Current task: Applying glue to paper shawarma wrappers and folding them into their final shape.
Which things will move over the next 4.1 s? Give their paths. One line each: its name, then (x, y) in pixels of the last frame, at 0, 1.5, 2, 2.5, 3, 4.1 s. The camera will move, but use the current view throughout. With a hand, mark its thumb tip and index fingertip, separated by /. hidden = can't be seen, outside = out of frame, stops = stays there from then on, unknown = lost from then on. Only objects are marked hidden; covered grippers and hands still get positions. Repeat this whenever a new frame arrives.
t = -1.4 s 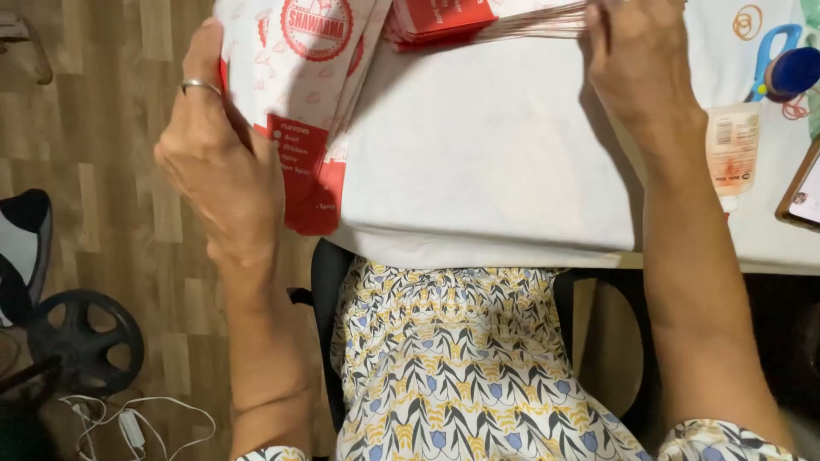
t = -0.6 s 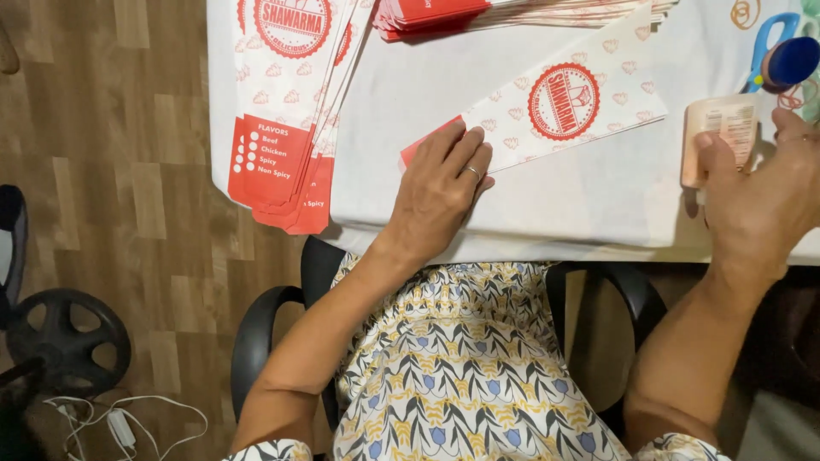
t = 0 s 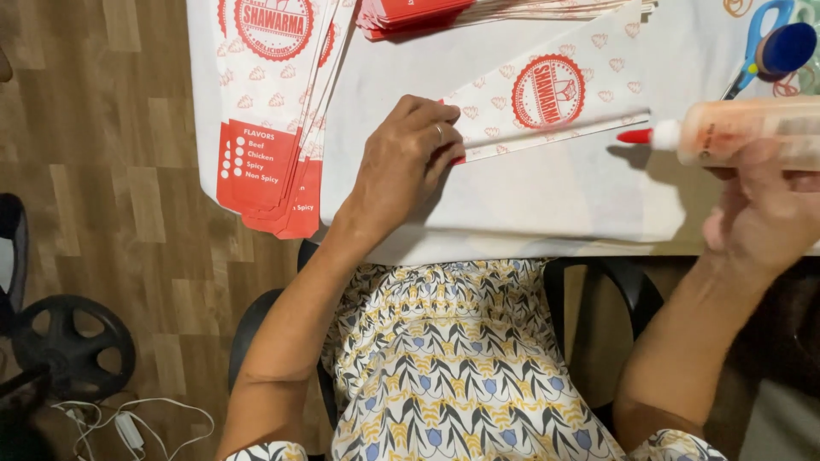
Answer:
glue bottle with red tip: (743, 134) (502, 153) (686, 103) (707, 143) (714, 140) (714, 140)
red and white shawarma wrapper: (519, 105) (504, 80) (508, 95) stops
left hand: (462, 146)/(458, 140) (435, 95)/(425, 108) (430, 94)/(424, 101) (445, 124)/(446, 122) (433, 125)/(438, 123) (452, 138)/(463, 136)
right hand: (752, 136)/(789, 112) (504, 158)/(539, 147) (704, 92)/(717, 99) (722, 123)/(736, 105) (593, 122)/(594, 124) (538, 145)/(546, 124)

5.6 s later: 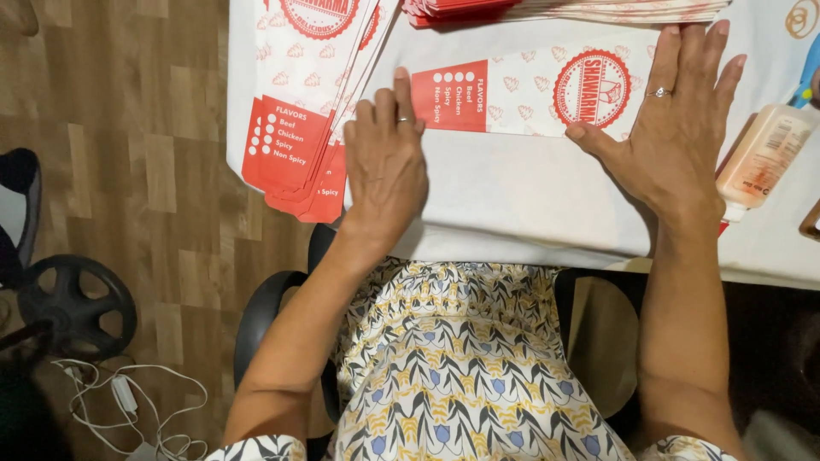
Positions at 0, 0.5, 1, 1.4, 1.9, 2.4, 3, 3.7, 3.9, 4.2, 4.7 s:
glue bottle with red tip: (762, 161) (762, 161) (762, 161) (762, 161) (758, 155) (787, 145) (810, 147) (574, 138) (521, 136) (670, 120) (791, 135)
red and white shawarma wrapper: (553, 92) (555, 92) (302, 66) (304, 54) stops
red and white shawarma wrapper: hidden hidden outside (564, 102) (571, 100) (580, 93) (584, 89) (568, 73) (564, 69) (559, 92) (567, 97)
left hand: (408, 117)/(400, 71) (496, 98)/(474, 68) (228, 74)/(224, 2) (371, 103)/(349, 75) (504, 135)/(503, 116) (491, 97)/(483, 100) (491, 88)/(477, 103) (480, 73)/(471, 90) (474, 71)/(458, 89) (492, 104)/(481, 112) (488, 149)/(501, 142)
right hand: (565, 124)/(675, 23) (623, 75)/(701, 35) outside (594, 138)/(591, 118) (719, 154)/(789, 134) (763, 138)/outside (809, 137)/(799, 139) (562, 143)/(611, 131) (507, 137)/(548, 122) (677, 116)/(703, 96) (716, 134)/(731, 114)

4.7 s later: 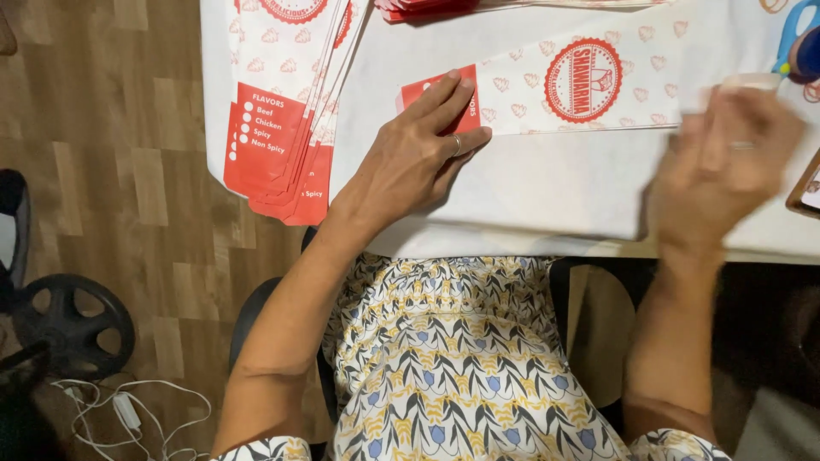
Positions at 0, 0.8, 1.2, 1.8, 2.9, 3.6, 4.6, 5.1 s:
glue bottle with red tip: (750, 87) (750, 87) (750, 87) (750, 87) (750, 87) (750, 87) (750, 87) (750, 132)
red and white shawarma wrapper: (545, 87) (548, 90) (551, 90) (543, 96) (543, 95) (562, 111) (280, 49) (280, 49)
left hand: (469, 143)/(482, 135) (468, 132)/(475, 124) (478, 133)/(500, 127) (507, 106)/(531, 62) (418, 112)/(435, 60) (481, 127)/(473, 114) (459, 125)/(460, 104) (479, 132)/(478, 127)
right hand: (696, 118)/(709, 97) (630, 115)/(628, 124) (579, 151)/(583, 130) (538, 121)/(555, 69) (545, 125)/(655, 8) (700, 116)/(701, 27) (604, 127)/(591, 105) (731, 126)/(769, 122)

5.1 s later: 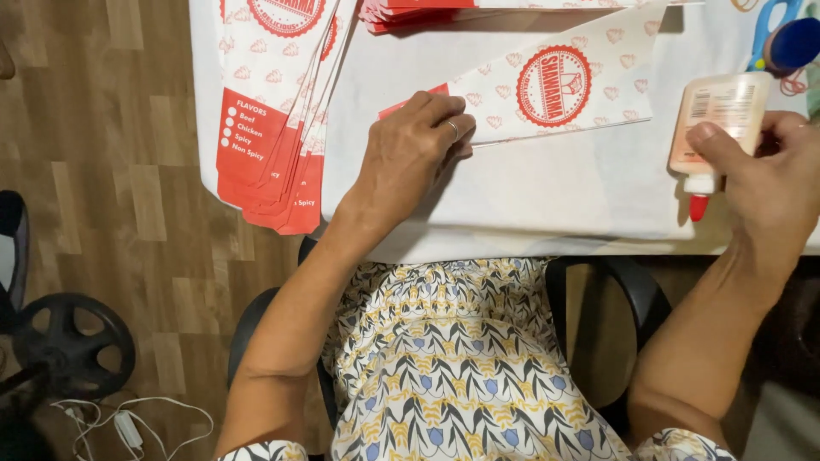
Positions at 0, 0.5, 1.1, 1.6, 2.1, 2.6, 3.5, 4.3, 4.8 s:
glue bottle with red tip: (717, 132) (692, 110) (750, 114) (592, 127) (460, 132) (723, 131) stops
red and white shawarma wrapper: (523, 100) (530, 95) (529, 86) (519, 78) (517, 72) (519, 99) (520, 104) (515, 105) (521, 102)
left hand: (463, 138)/(461, 134) (455, 108)/(447, 114) (453, 103)/(444, 113) (443, 91)/(437, 104) (441, 91)/(438, 103) (462, 137)/(461, 143) (451, 142)/(455, 141) (478, 114)/(507, 66) (409, 143)/(403, 98)
right hand: (706, 126)/(743, 121) (678, 119)/(744, 104) (762, 115)/(784, 96) (584, 134)/(634, 129) (470, 146)/(497, 130) (738, 114)/(751, 104) (599, 121)/(594, 128) (522, 128)/(528, 72) (534, 136)/(616, 14)

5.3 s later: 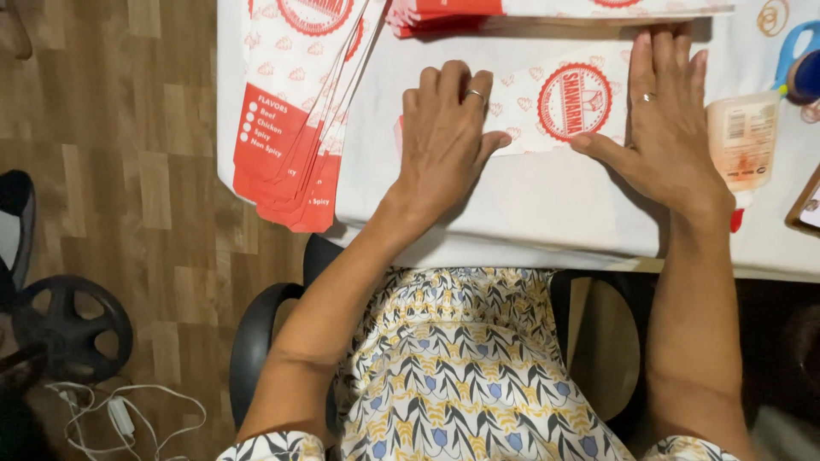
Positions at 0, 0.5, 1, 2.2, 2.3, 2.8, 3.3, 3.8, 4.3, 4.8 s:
glue bottle with red tip: (742, 147) (742, 147) (742, 147) (762, 143) (779, 153) (756, 147) (748, 149) (744, 148) (705, 143) (759, 148)
red and white shawarma wrapper: (541, 109) (538, 107) (363, 47) (290, 73) stops
red and white shawarma wrapper: (577, 8) (577, 8) outside (545, 107) (546, 106) (543, 106) (542, 106) (544, 106) (545, 100) (550, 98)
left hand: (505, 138)/(482, 84) (505, 138)/(483, 76) (297, 122)/(307, 101) (477, 143)/(474, 132) (480, 141)/(476, 128) (459, 123)/(465, 128) (472, 140)/(465, 125) (465, 145)/(459, 128) (468, 117)/(453, 112) (462, 90)/(444, 87)
right hand: (575, 136)/(645, 34) (696, 107)/(714, 36) (644, 20)/(625, 11) (729, 145)/(765, 121) (782, 146)/(788, 171) (759, 145)/(814, 127) (752, 157)/(819, 126) (743, 155)/(798, 115) (689, 155)/(744, 154) (753, 146)/(781, 140)

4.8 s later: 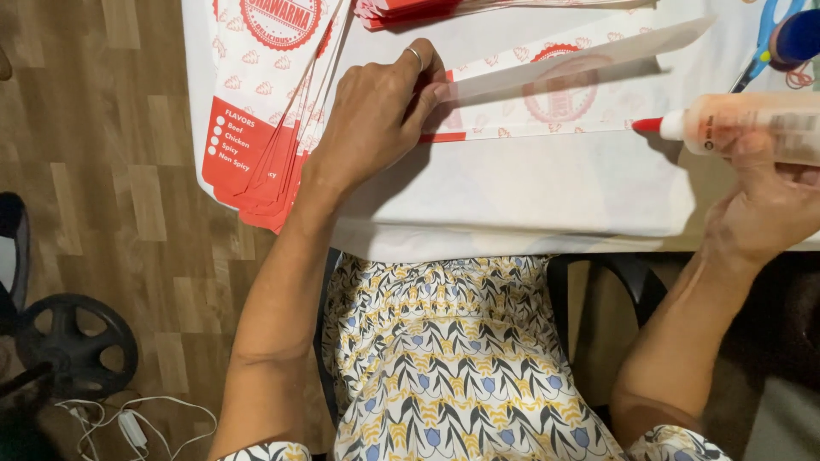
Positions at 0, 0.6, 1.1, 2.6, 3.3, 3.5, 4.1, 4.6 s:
glue bottle with red tip: (750, 127) (693, 125) (481, 130) (721, 128) stops
red and white shawarma wrapper: (533, 87) (525, 79) (519, 60) (527, 95) (524, 94) (516, 99) (526, 94) (528, 95)
left hand: (442, 83)/(424, 81) (436, 79)/(422, 79) (429, 65)/(419, 71) (452, 128)/(455, 131) (467, 148)/(455, 142) (479, 110)/(488, 110) (390, 135)/(381, 87) (472, 128)/(451, 81)
right hand: (743, 126)/(772, 118) (683, 126)/(749, 118) (478, 138)/(510, 119) (603, 121)/(605, 121) (527, 123)/(568, 138) (525, 124)/(539, 88) (536, 127)/(632, 6) (587, 110)/(676, 30)

